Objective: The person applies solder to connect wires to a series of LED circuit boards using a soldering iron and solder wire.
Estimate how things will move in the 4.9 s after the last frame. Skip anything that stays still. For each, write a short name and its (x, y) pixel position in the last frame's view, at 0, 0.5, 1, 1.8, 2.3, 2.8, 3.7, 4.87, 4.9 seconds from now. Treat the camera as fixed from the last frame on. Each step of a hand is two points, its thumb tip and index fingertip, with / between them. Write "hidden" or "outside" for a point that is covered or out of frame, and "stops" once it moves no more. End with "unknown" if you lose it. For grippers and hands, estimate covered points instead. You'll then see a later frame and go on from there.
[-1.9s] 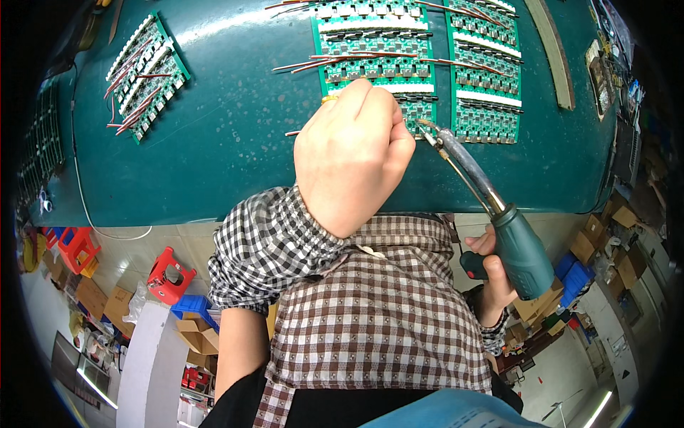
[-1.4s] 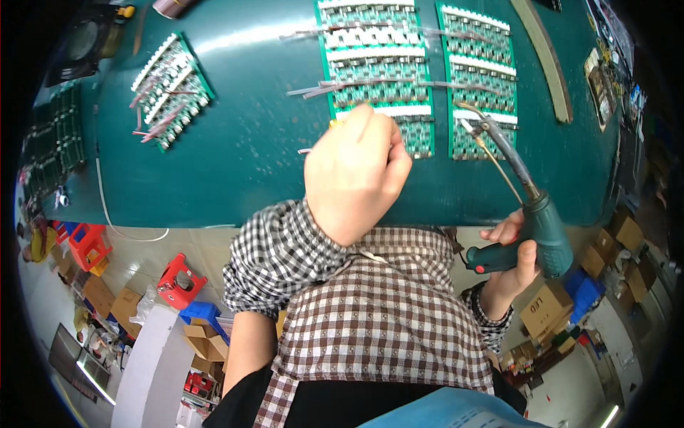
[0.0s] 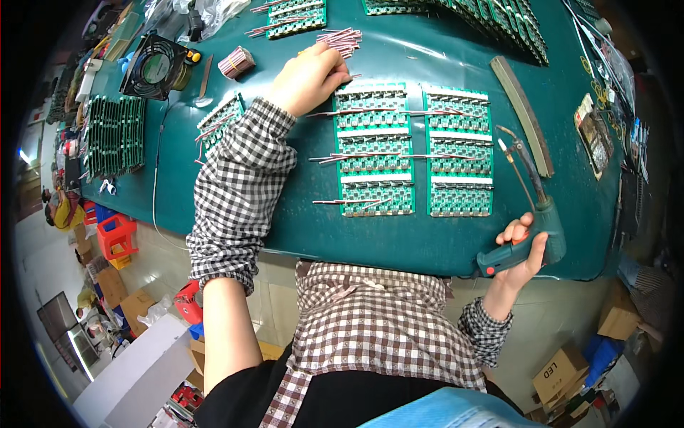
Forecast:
green soldering gun: (545, 214) (545, 214) (541, 238) (529, 253) (519, 258) (500, 265) (622, 217) (508, 270) (509, 270)
short red and white wire: (351, 76) (400, 177) hidden hidden hidden hidden (392, 210) (412, 199) (412, 199)
left hand: (345, 76)/(336, 74) (385, 183)/(394, 172) (388, 214)/(405, 199) (400, 191)/(401, 187) (408, 191)/(406, 188) (408, 191)/(407, 188) (398, 206)/(396, 205) (414, 197)/(409, 195) (414, 197)/(409, 195)
right hand: (546, 234)/(524, 216) (546, 229)/(525, 213) (542, 261)/(521, 241) (526, 279)/(508, 255) (511, 282)/(502, 258) (482, 290)/(484, 268) (609, 219)/(614, 214) (492, 295)/(490, 275) (492, 294)/(489, 275)

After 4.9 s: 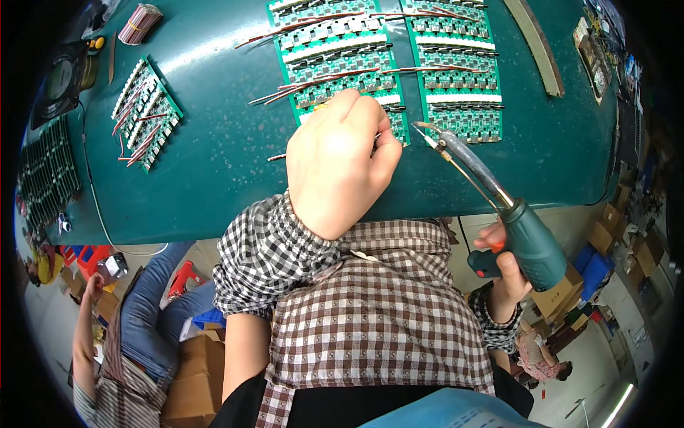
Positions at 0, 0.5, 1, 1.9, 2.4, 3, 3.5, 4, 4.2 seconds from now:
green soldering gun: (522, 220) (507, 228) stops
right hand: (505, 257)/(495, 224) (469, 263)/(491, 221) stops

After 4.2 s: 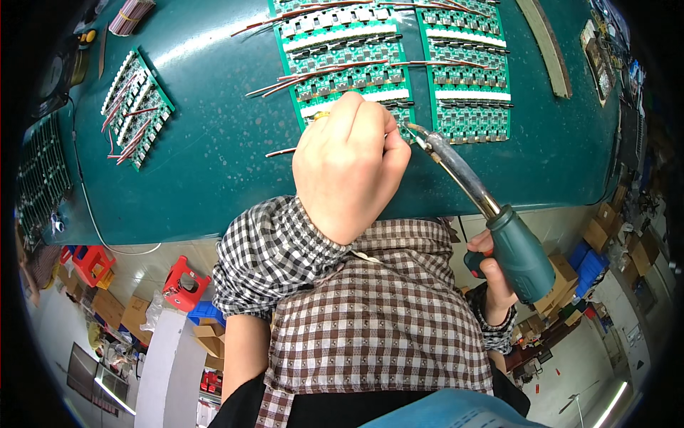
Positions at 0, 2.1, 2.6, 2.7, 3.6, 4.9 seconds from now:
green soldering gun: (509, 229) (510, 230) (509, 229) (509, 229) (513, 231) (557, 89)
left hand: (381, 130)/(380, 131) (381, 129)/(382, 126) (381, 130)/(379, 129) (381, 130)/(379, 129) (380, 129)/(380, 130) (401, 140)/(387, 60)
right hand: (468, 265)/(488, 227) (468, 266)/(489, 228) (470, 265)/(487, 229) (471, 264)/(488, 228) (472, 267)/(493, 227) (566, 116)/(531, 82)

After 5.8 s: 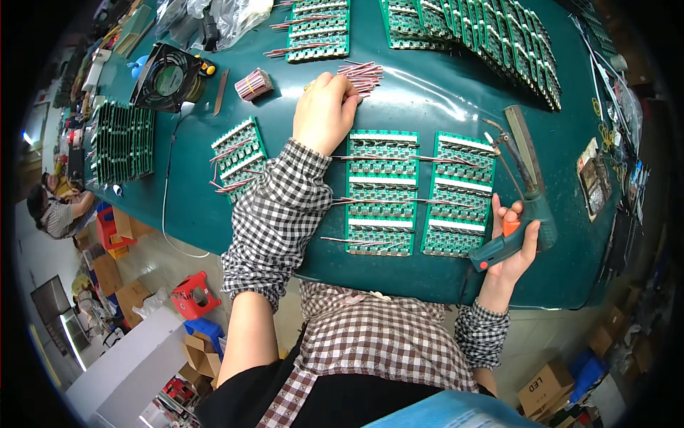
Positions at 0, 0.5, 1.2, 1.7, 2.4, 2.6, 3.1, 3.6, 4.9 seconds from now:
green soldering gun: (535, 209) (536, 207) (536, 206) (533, 202) (533, 271) (526, 293) (521, 299) (497, 319) (483, 319)
short red and white wire: (359, 95) (364, 96) (431, 127) hidden hidden hidden hidden hidden hidden
left hand: (354, 98)/(347, 95) (356, 100)/(350, 97) (425, 127)/(427, 119) (435, 143)/(432, 138) (401, 244)/(402, 243) (412, 244)/(412, 244) stops
right hand: (539, 222)/(518, 205) (540, 219)/(518, 202) (542, 219)/(517, 203) (541, 212)/(514, 196) (532, 300)/(519, 264) (522, 320)/(512, 285) (516, 327)/(507, 291) (480, 341)/(484, 314) (450, 339)/(478, 314)

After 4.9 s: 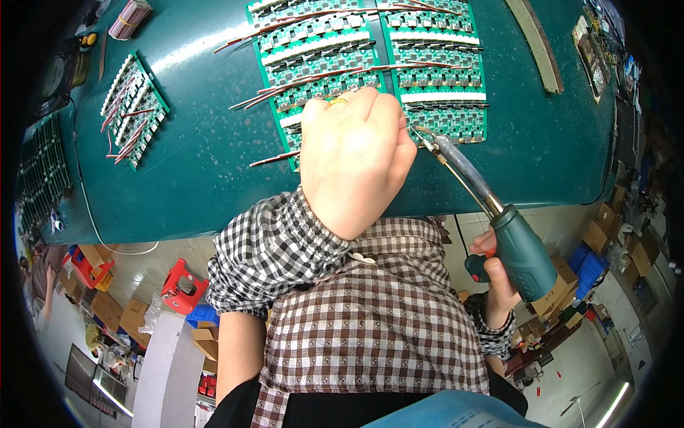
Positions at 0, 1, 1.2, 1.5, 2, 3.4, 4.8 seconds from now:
right hand: (476, 264)/(502, 221) (475, 266)/(498, 225) (471, 266)/(498, 225) (477, 265)/(500, 225) (482, 265)/(504, 222) (469, 266)/(494, 230) (490, 263)/(494, 226)

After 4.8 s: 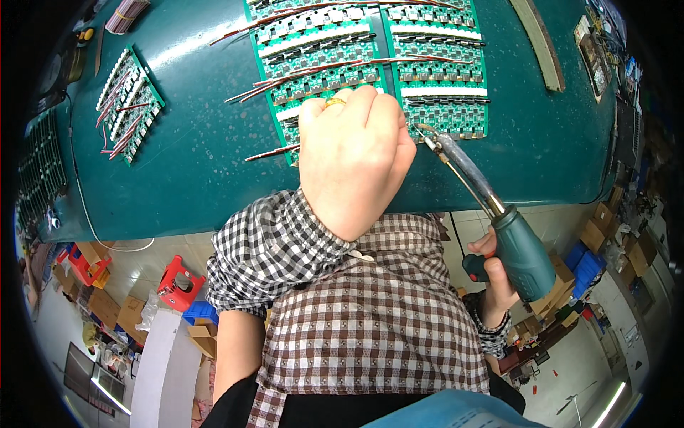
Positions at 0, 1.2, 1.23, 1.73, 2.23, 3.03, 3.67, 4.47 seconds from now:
green soldering gun: (512, 228) (507, 228) (507, 228) (515, 229) (514, 227) (549, 97) (551, 101) (625, 198)
green circuit board panel: (438, 58) (438, 58) (438, 58) (438, 58) (438, 58) (429, 68) stops
short red and white wire: hidden hidden hidden hidden hidden (386, 140) (383, 145) (368, 150)
right hand: (490, 262)/(493, 223) (469, 265)/(498, 221) (470, 265)/(499, 222) (490, 261)/(496, 222) (491, 262)/(493, 224) (567, 131)/(525, 95) (568, 131)/(526, 97) (622, 213)/(611, 178)

